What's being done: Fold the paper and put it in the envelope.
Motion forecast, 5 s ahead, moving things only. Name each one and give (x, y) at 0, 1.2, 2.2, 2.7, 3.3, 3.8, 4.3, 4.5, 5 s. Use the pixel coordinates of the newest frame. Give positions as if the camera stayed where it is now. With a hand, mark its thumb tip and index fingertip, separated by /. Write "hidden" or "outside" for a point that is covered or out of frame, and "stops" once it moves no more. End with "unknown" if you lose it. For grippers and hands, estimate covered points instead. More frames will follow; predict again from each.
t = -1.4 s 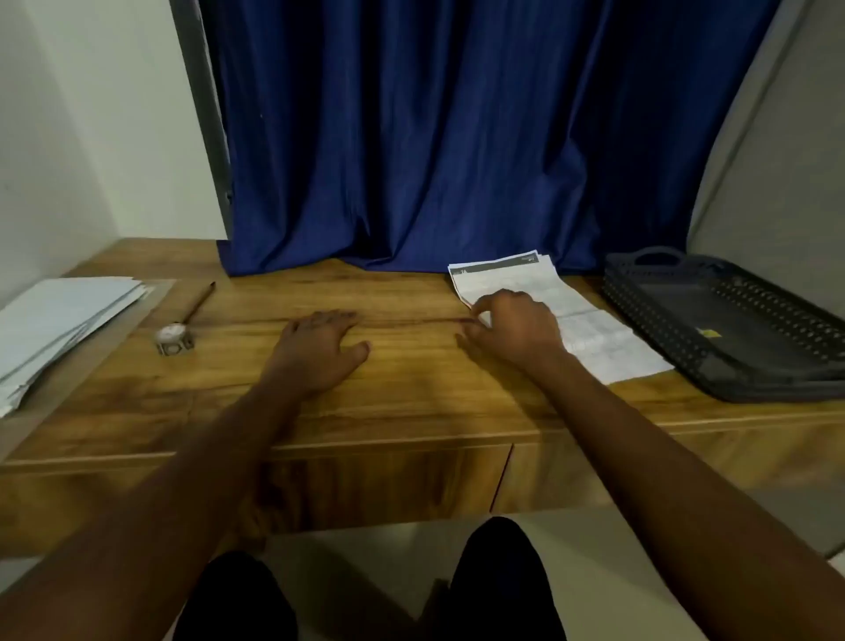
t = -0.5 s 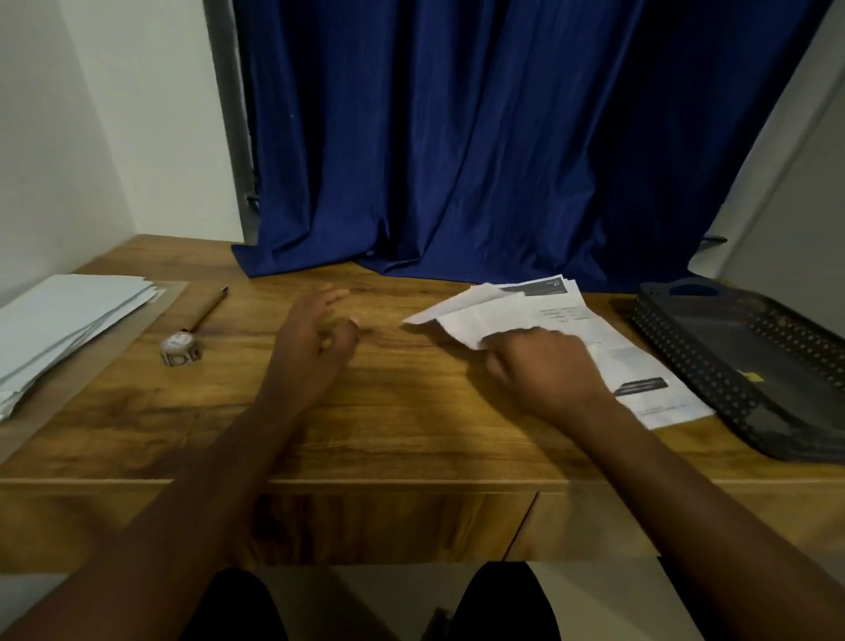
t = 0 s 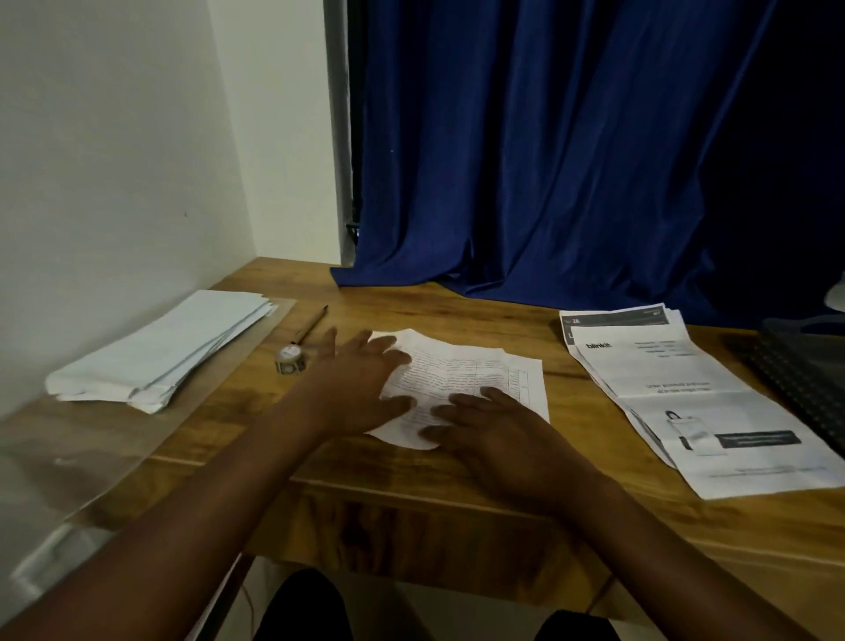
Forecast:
printed white paper sheet: (449, 386) (442, 393) (444, 394) (449, 393) (443, 388) (449, 375) (459, 416) (454, 415) (461, 384)
left hand: (414, 394)/(412, 350) (441, 375)/(426, 341) (428, 368)/(413, 335) (426, 368)/(411, 334) (422, 364)/(398, 333) (405, 347)/(387, 338) (396, 443)/(383, 406) (394, 510)/(390, 417) (394, 378)/(403, 364)
right hand: (450, 448)/(422, 425) (445, 359)/(453, 336) (465, 345)/(468, 318) (477, 367)/(488, 339) (467, 356)/(470, 330) (409, 426)/(417, 373) (477, 550)/(462, 437) (480, 525)/(461, 447) (517, 377)/(517, 377)

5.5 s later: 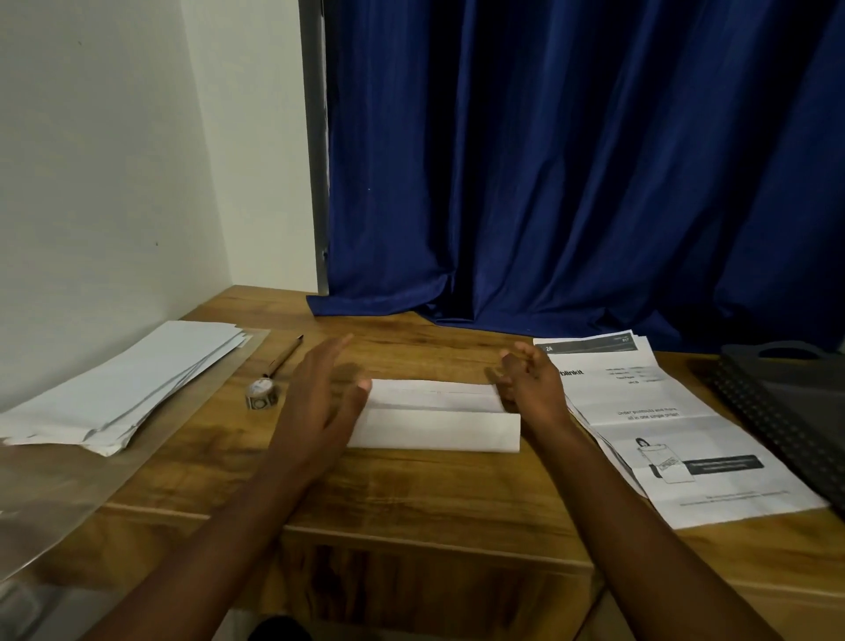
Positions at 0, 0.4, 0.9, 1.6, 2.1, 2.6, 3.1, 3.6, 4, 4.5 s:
printed white paper sheet: (433, 415) (429, 411) (426, 404) (427, 405) (426, 392) (426, 421) (410, 422) (403, 414) (404, 396) (406, 394)
left hand: (365, 377)/(351, 335) (416, 442)/(420, 397) (417, 447)/(421, 400) (412, 446)/(414, 400) (387, 408)/(395, 387) (372, 413)/(361, 360) (389, 411)/(392, 388) (393, 413)/(392, 404) (372, 387)/(374, 391) (373, 380)/(380, 373)
right hand: (501, 352)/(509, 346) (474, 368)/(478, 345) (424, 423)/(435, 385) (435, 435)/(446, 398) (434, 421)/(449, 383) (469, 409)/(487, 365) (426, 441)/(433, 402) (431, 416)/(423, 401) (440, 393)/(445, 404) (429, 394)/(423, 386)

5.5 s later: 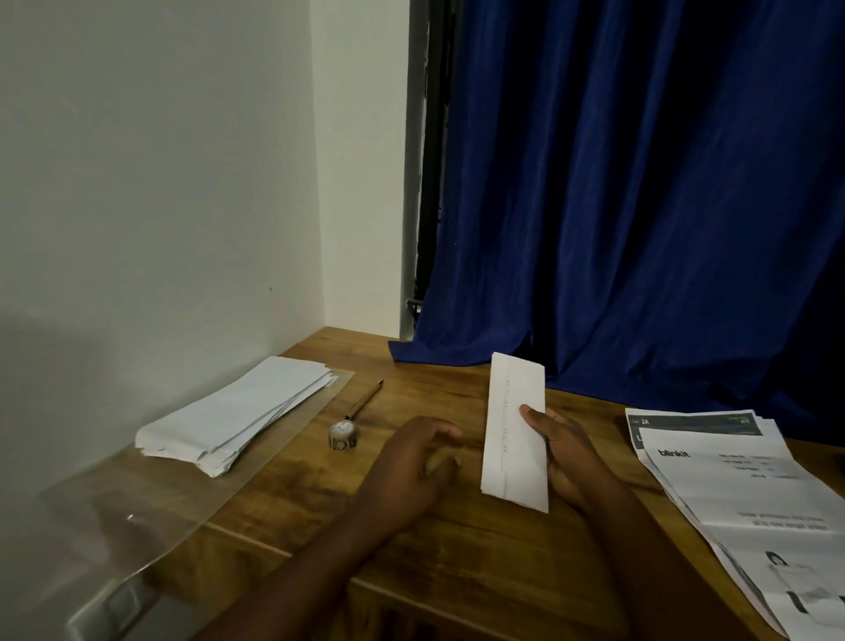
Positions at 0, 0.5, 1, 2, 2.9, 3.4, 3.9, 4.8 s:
printed white paper sheet: (515, 432) (522, 436) (523, 438) (519, 477) (561, 488) (561, 490) (562, 443) (648, 480)
white envelope: (235, 406) (262, 399) (261, 396) (450, 334) (475, 392) (477, 385) (462, 378) (473, 374)
left hand: (461, 455)/(464, 430) (294, 394)/(274, 376) (250, 390)/(239, 397) (434, 351)/(439, 342) (528, 455)/(555, 368) (534, 452)/(554, 370) (526, 435)/(537, 355) (548, 443)/(550, 346)
right hand: (519, 410)/(515, 406) (522, 406)/(516, 404) (522, 407)/(518, 405) (521, 393)/(504, 396) (540, 421)/(542, 419) (538, 419)/(548, 425) (561, 400)/(569, 393) (624, 422)/(632, 423)

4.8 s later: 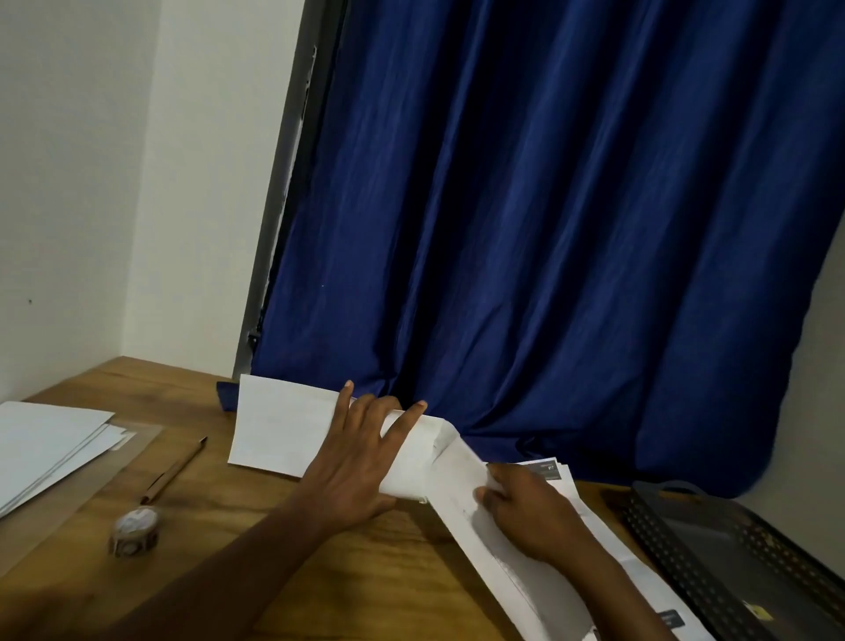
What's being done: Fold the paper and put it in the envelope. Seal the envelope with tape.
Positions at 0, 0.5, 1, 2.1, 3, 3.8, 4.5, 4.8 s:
printed white paper sheet: (495, 542) (487, 515) (465, 473) hidden hidden hidden hidden hidden
white envelope: (333, 436) (352, 448) (326, 440) (338, 459) (335, 495) (342, 620) outside outside
left hand: (406, 511)/(417, 407) (411, 541)/(435, 433) (395, 506)/(404, 404) (404, 523)/(426, 435) (405, 527)/(408, 488) outside/(383, 577) outside outside/(197, 552)
right hand: (477, 484)/(482, 483) (443, 484)/(468, 457) (497, 460)/(520, 453) (428, 484)/(421, 493) (419, 511)/(420, 498) (427, 633)/(423, 564) outside outside

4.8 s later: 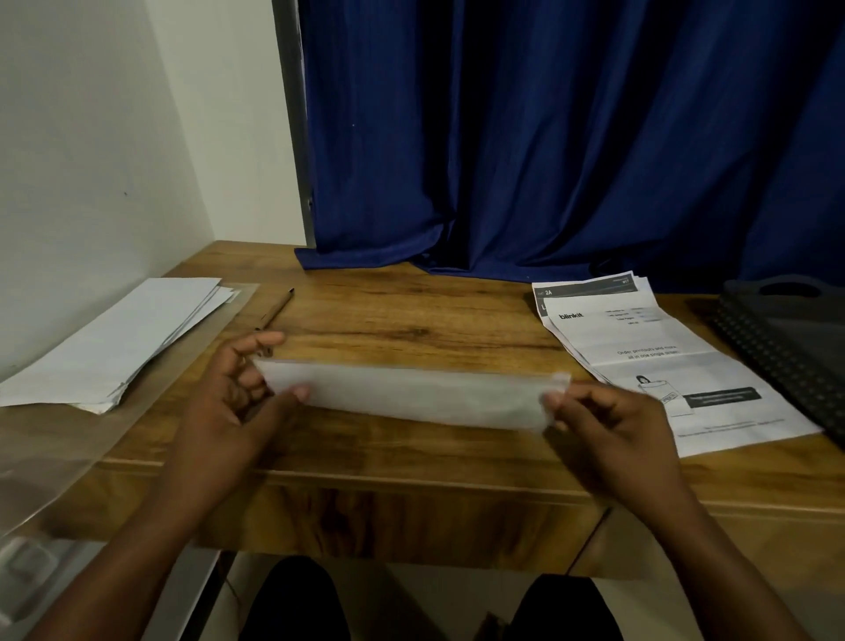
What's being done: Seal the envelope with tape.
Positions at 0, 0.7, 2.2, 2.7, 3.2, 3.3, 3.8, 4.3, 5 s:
white envelope: (416, 394) (422, 412) (412, 414) stops
small tape roll in dispenser: (260, 349) (260, 349) (427, 370) (433, 384) stops
left hand: (301, 397)/(283, 340) (352, 405)/(344, 367) (429, 388)/(430, 343) (429, 405)/(437, 358) (431, 406)/(441, 357) (434, 405)/(442, 357) (438, 405)/(440, 360) (436, 400)/(441, 365) (437, 400)/(435, 365)
right hand: (555, 397)/(544, 401) (507, 396)/(526, 369) (541, 376)/(537, 369) (453, 392)/(447, 366) (464, 395)/(461, 391) (468, 398)/(464, 392) (458, 396)/(458, 389) (464, 393)/(461, 385) (461, 401)/(460, 391)

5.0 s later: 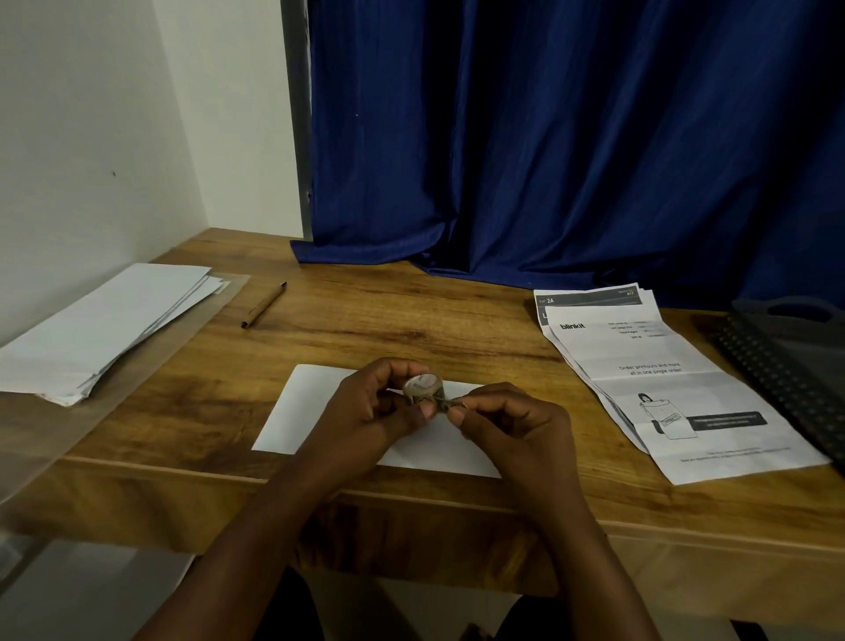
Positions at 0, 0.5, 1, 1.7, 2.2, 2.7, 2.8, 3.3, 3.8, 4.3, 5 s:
right hand: (454, 413)/(453, 403) (454, 405)/(455, 402) (461, 405)/(460, 402) (460, 408)/(461, 396) (454, 410)/(456, 396) (457, 401)/(459, 378) (459, 403)/(471, 384) (453, 414)/(453, 385) (458, 412)/(452, 390) (453, 411)/(449, 395) (486, 392)/(482, 392)

